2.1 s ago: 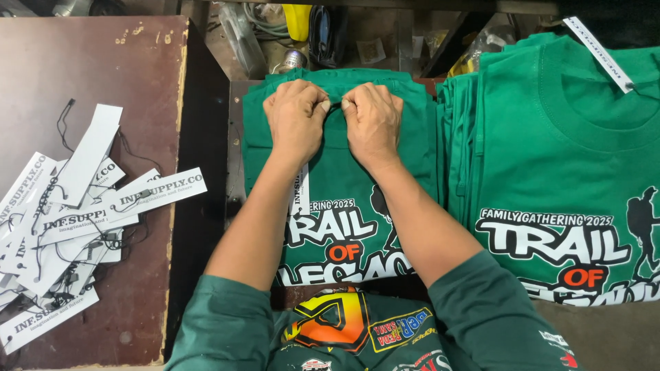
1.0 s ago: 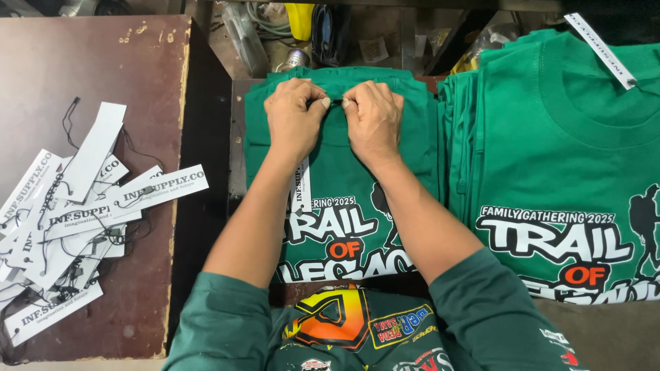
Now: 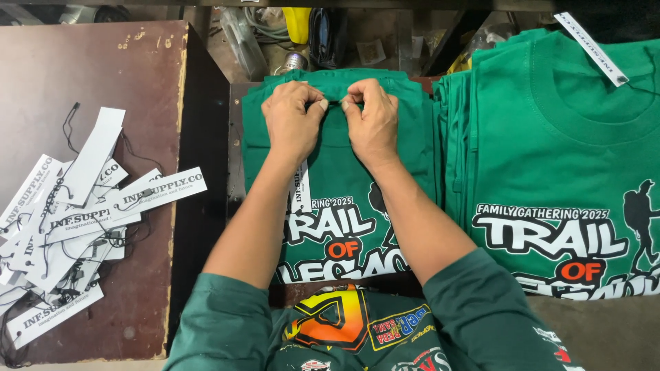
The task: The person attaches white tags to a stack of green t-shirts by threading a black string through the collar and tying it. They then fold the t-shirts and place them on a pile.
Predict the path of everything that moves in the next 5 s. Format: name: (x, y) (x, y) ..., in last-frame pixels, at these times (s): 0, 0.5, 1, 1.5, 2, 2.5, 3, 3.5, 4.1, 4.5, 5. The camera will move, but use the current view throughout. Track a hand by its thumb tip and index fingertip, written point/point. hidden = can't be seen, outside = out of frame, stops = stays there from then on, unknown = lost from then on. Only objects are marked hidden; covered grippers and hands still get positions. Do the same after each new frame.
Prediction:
white hang tag with black string: (301, 189) (302, 187) (299, 187) (297, 186) (296, 188) (295, 187) (296, 188) (299, 189) (317, 178) (326, 155) (323, 154)
left hand: (324, 104)/(321, 107) (321, 100)/(320, 103) (322, 101)/(319, 105) (325, 99)/(321, 104) (325, 107)/(319, 108) (325, 101)/(320, 106) (328, 105)/(323, 107) (331, 103)/(325, 105) (320, 97)/(324, 98) (325, 105)/(326, 93) (327, 91)/(331, 86)
right hand: (344, 104)/(350, 95) (342, 104)/(352, 98) (342, 104)/(351, 99) (341, 104)/(349, 98) (342, 105)/(350, 99) (342, 103)/(350, 97) (342, 105)/(349, 98) (338, 101)/(342, 97) (376, 89)/(373, 95) (421, 99)/(422, 103) (461, 105)/(460, 113)

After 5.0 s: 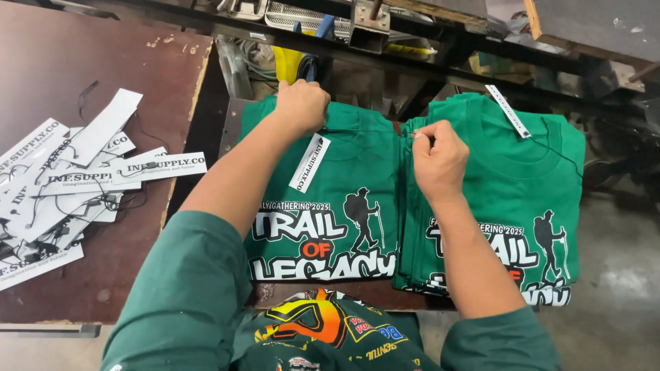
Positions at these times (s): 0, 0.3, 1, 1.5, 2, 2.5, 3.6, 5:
white hang tag with black string: (309, 162) (309, 162) (411, 143) (512, 125) stops
folded green printed t-shirt: (322, 191) (322, 191) (317, 189) (317, 189) (317, 189) (314, 189) (313, 190) (524, 193)
left hand: (318, 114)/(322, 111) (320, 116)/(321, 113) (326, 118)/(319, 108) (361, 273)/(368, 249) (366, 274)/(376, 245) (345, 227)/(356, 210) (365, 259)/(369, 237) (519, 274)/(544, 257)
right hand: (423, 134)/(422, 139) (421, 138)/(422, 141) (422, 143)/(417, 143) (397, 199)/(387, 197) (409, 236)/(399, 231) (407, 233)/(406, 207) (349, 175)/(356, 157) (578, 186)/(588, 162)

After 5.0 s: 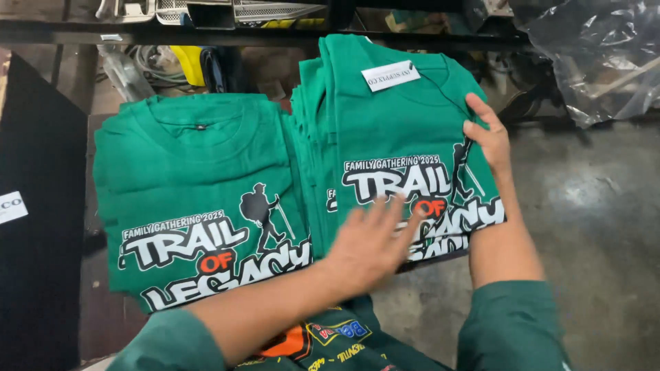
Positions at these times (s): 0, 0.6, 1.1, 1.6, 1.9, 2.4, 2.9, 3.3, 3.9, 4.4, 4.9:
folded green printed t-shirt: (415, 144) (412, 149) (397, 148) (382, 142) stops
white hang tag with black string: outside outside outside outside outside outside outside (150, 182) (213, 208) (202, 216) (191, 221)
left hand: (402, 233)/(419, 209) (318, 101)/(287, 60) (389, 145)/(351, 93) (158, 144)/(113, 118) outside outside outside outside (125, 234)/(118, 223) (108, 208)/(104, 213) (99, 148)/(105, 151)
right hand: (465, 124)/(470, 99) (462, 133)/(460, 97) (410, 119)/(419, 81) (358, 80)/(368, 102) (26, 169)/outside outside outside (149, 175)/(148, 169) (211, 210)/(217, 201) (207, 214)/(210, 209) (185, 180)/(181, 167)

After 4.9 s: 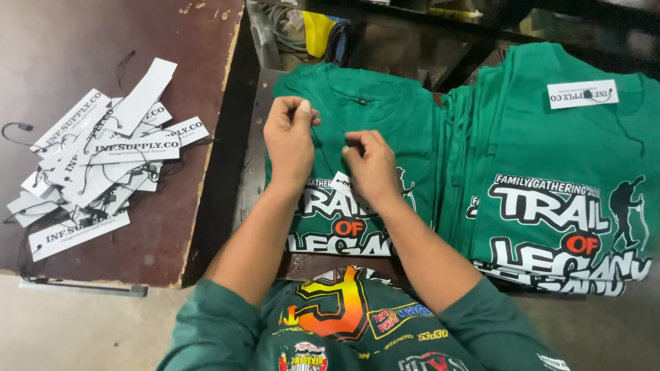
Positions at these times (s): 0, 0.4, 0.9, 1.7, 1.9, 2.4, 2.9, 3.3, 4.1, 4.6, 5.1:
white hang tag with black string: (345, 188) (360, 195) stops
left hand: (305, 105)/(308, 109) (342, 95)/(341, 95) (345, 97)/(343, 100) (353, 95)/(346, 104) (353, 93)/(347, 102) stops
right hand: (346, 149)/(347, 136) (368, 102)/(368, 92) (364, 102)/(364, 93) (366, 94)/(370, 95) (367, 101)/(371, 95) (369, 100)/(373, 100) stops

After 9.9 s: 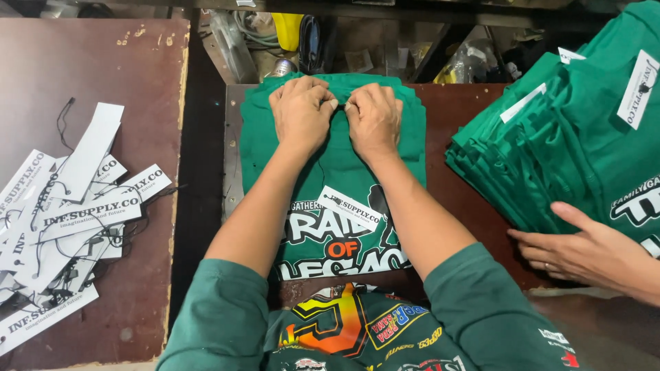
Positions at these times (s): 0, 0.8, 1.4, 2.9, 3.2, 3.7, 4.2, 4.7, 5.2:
white hang tag with black string: (350, 209) (350, 209) (351, 207) (352, 208) (351, 208) (351, 207) (345, 147) (334, 135) (332, 138)
left hand: (333, 104)/(328, 105) (331, 104)/(326, 106) (333, 102)/(328, 104) (334, 111)/(329, 110) (336, 112)/(333, 109) (336, 101)/(331, 101) (381, 216)/(369, 189) (348, 180)/(340, 166) (374, 261)/(381, 241)
right hand: (346, 105)/(353, 109) (347, 105)/(354, 108) (352, 106)/(353, 109) (363, 114)/(358, 113) (354, 115)/(354, 110) (359, 103)/(359, 106) (442, 125)/(437, 119) (441, 152)/(438, 149) (445, 163)/(441, 157)

